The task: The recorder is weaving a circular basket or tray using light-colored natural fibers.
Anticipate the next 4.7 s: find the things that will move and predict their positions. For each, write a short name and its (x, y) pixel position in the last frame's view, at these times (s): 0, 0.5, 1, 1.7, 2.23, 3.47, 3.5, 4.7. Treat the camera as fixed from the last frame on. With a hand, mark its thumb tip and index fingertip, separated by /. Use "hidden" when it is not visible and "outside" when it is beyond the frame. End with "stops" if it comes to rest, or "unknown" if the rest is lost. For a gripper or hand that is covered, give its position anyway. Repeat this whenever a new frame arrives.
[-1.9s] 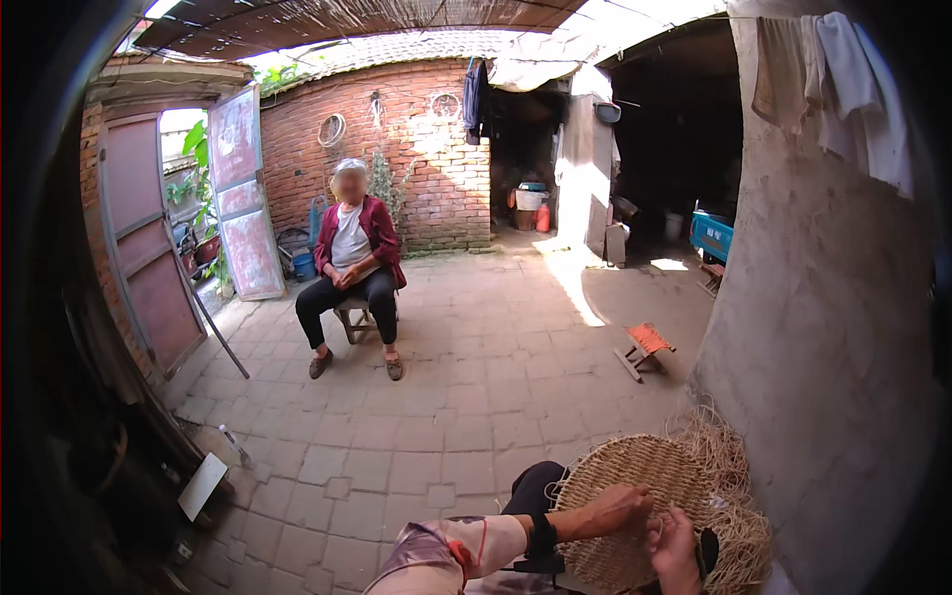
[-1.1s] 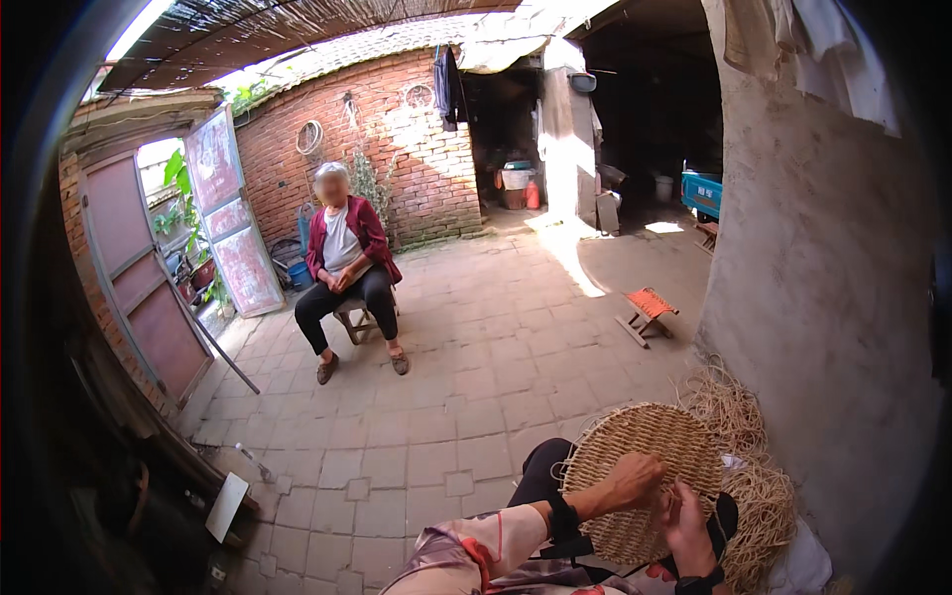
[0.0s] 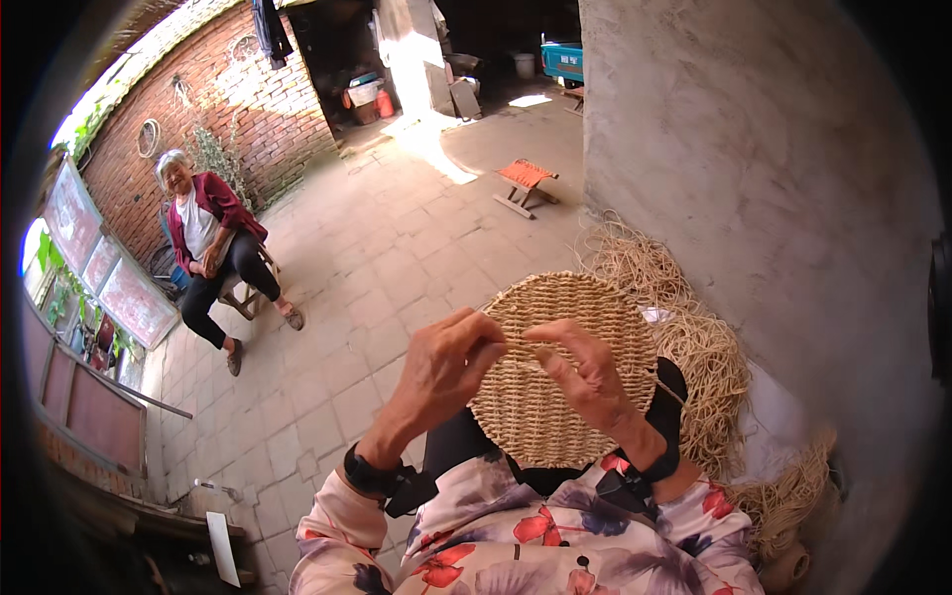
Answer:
light fiber weaving cord: (524, 345) (578, 369) (568, 371) (570, 372) (541, 370) (554, 373) (553, 373) (585, 374)
left hand: (497, 345)/(490, 341) (545, 380)/(551, 367) (494, 369)/(494, 365) (528, 371)/(525, 370) (524, 381)/(532, 344) (486, 362)/(467, 330) (492, 365)/(470, 329) (565, 395)/(571, 378)
right hand: (543, 351)/(537, 340) (613, 358)/(596, 359) (618, 365)/(599, 367) (605, 371)/(591, 376) (555, 375)/(551, 369) (582, 374)/(591, 372) (581, 370)/(590, 370) (593, 366)/(603, 386)

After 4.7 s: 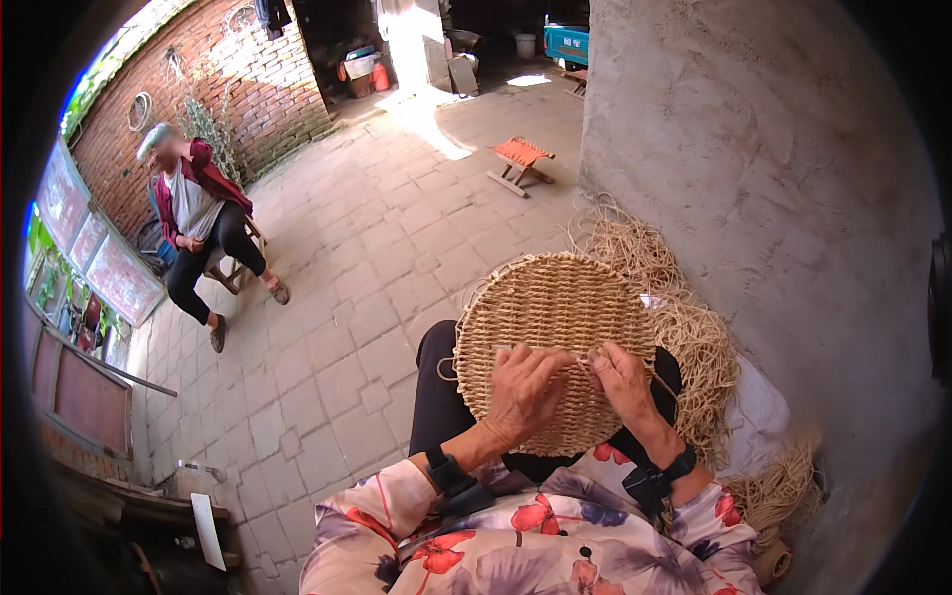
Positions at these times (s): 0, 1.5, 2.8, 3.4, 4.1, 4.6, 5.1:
left hand: (561, 380)/(569, 362) (566, 366)/(564, 359) (555, 356)/(553, 358) (557, 348)/(558, 350) (559, 356)/(561, 348) (568, 352)/(569, 350) (571, 351)/(570, 350)
right hand: (591, 351)/(600, 372) (580, 354)/(583, 366) (572, 360)/(577, 364) (574, 355)/(570, 364) (574, 354)/(572, 361) (587, 347)/(590, 341) (580, 351)/(585, 352)

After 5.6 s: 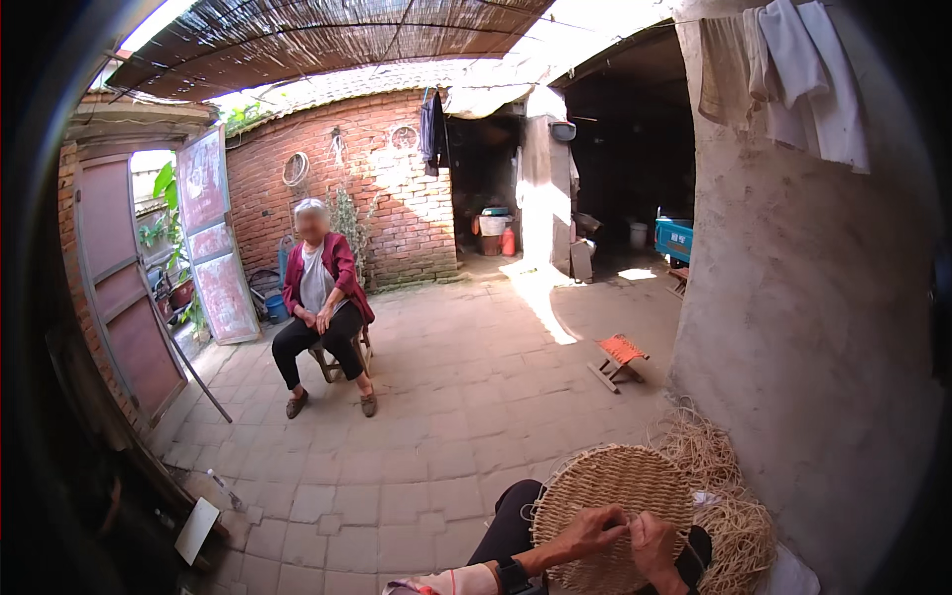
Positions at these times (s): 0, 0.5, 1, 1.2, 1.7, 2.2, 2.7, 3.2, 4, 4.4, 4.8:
light fiber weaving cord: (629, 524) (650, 522) (622, 520) (634, 529) (632, 522) (633, 529) (634, 527) (628, 530) stops
left hand: (625, 529)/(623, 523) (620, 509)/(617, 510) (618, 520)/(617, 521) (630, 531)/(630, 531) (622, 522)/(627, 513) (627, 531)/(632, 523) (623, 527)/(622, 521) (615, 533)/(615, 527) stops
right hand: (634, 519)/(641, 530) outside (623, 523)/(629, 513) (634, 530)/(639, 527) (636, 511)/(641, 518) (647, 520)/(650, 526) (638, 530)/(643, 529) (639, 523)/(630, 537) (631, 527)/(629, 527) stops

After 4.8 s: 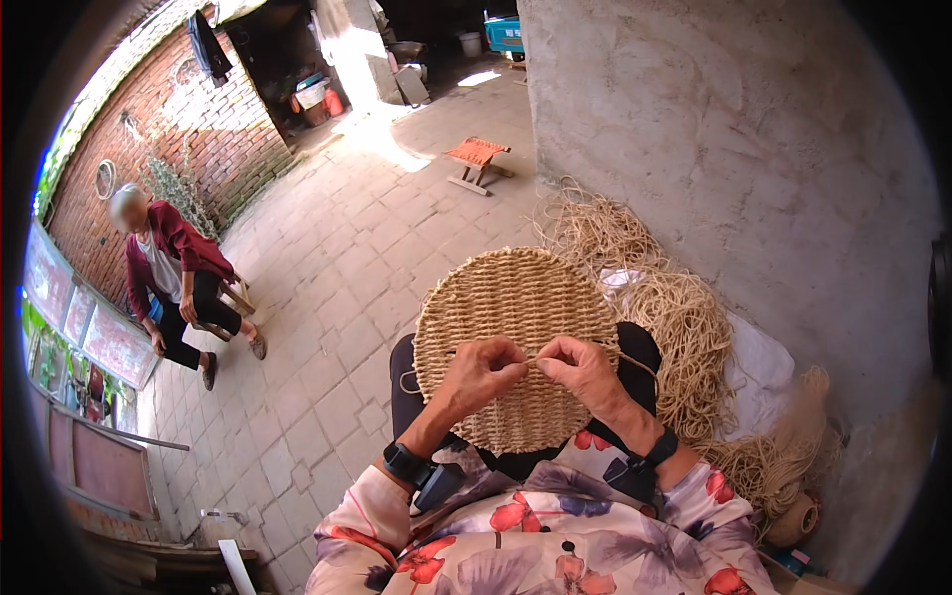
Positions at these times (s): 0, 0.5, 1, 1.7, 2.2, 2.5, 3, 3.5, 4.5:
light fiber weaving cord: (531, 361) (536, 357) (544, 340) (534, 342) (562, 343) (562, 345) (571, 343) (568, 345) (561, 344)
left hand: (521, 369)/(519, 366) (522, 359)/(527, 354) (518, 347)/(515, 340) (504, 337)/(500, 342) (514, 349)/(510, 348) (518, 349)/(513, 343) (511, 350)/(512, 345) (473, 320)/(473, 310) (478, 356)/(472, 349)
right hand: (540, 363)/(539, 364) (539, 368)/(546, 364) (569, 328)/(573, 337) (560, 345)/(565, 341) (606, 336)/(604, 342) (592, 351)/(598, 349) (632, 339)/(626, 341) stops

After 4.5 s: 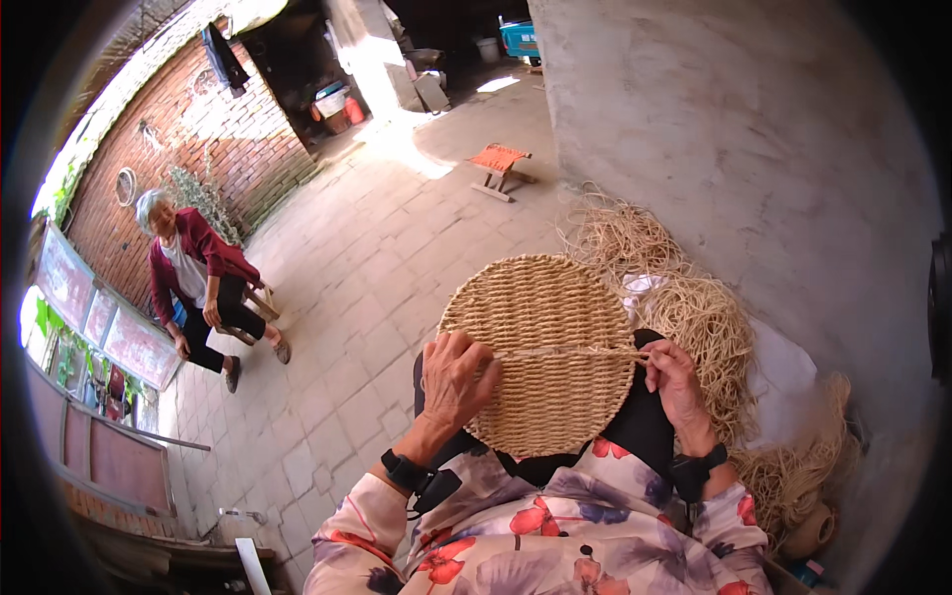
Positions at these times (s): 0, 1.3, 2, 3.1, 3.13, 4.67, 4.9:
light fiber weaving cord: (580, 351) (618, 343) (620, 336) (614, 335) (613, 335) (607, 321) (613, 324)
left hand: (497, 363)/(491, 356) (572, 354)/(573, 349) (572, 354)/(572, 352) (601, 354)/(603, 345) (601, 354)/(603, 345) (608, 335)/(610, 325) (615, 346)/(616, 332)
right hand: (657, 352)/(648, 355) (642, 362)/(646, 337) (637, 342)/(642, 343) (619, 346)/(612, 342) (620, 346)/(613, 342) (607, 311)/(591, 282) (602, 319)/(593, 287)

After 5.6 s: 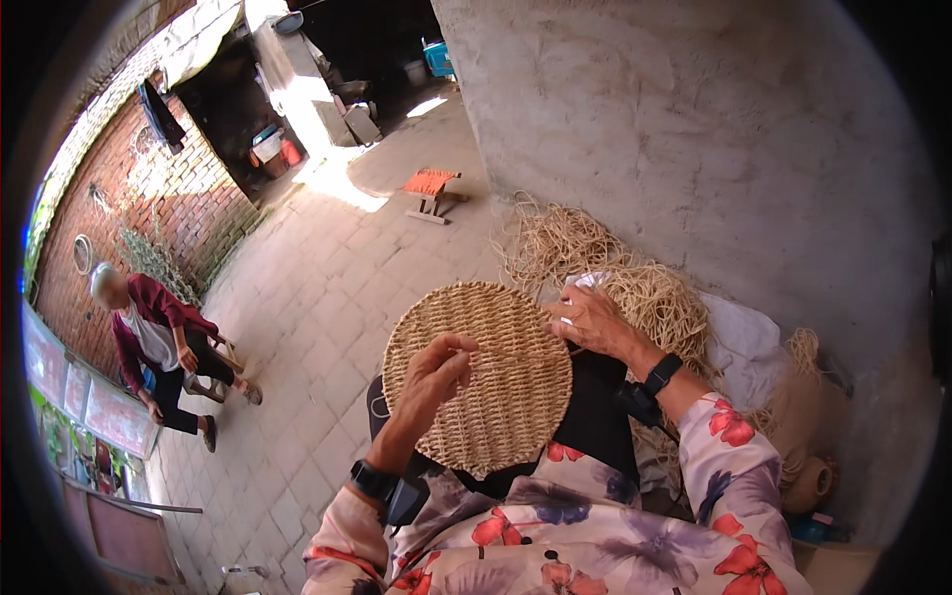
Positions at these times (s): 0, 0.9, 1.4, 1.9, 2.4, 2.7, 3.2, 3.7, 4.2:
light fiber weaving cord: (521, 353) (528, 358) (526, 357) (529, 351) (548, 353) (521, 356) (525, 361) stops
left hand: (466, 356)/(476, 348) (506, 372)/(505, 367) (514, 367)/(514, 362) (519, 359)/(514, 361) (538, 364)/(534, 360) (504, 369)/(498, 368) (512, 375)/(510, 375) (509, 374)/(507, 371) (508, 370)/(505, 367)
right hand: (548, 325)/(545, 304) (553, 355)/(547, 347) (552, 355)/(541, 352) (546, 353)/(546, 350) (553, 357)/(554, 355) (548, 356)/(547, 349) (535, 362)/(542, 360) (534, 371)/(535, 367) (528, 353)/(521, 369)

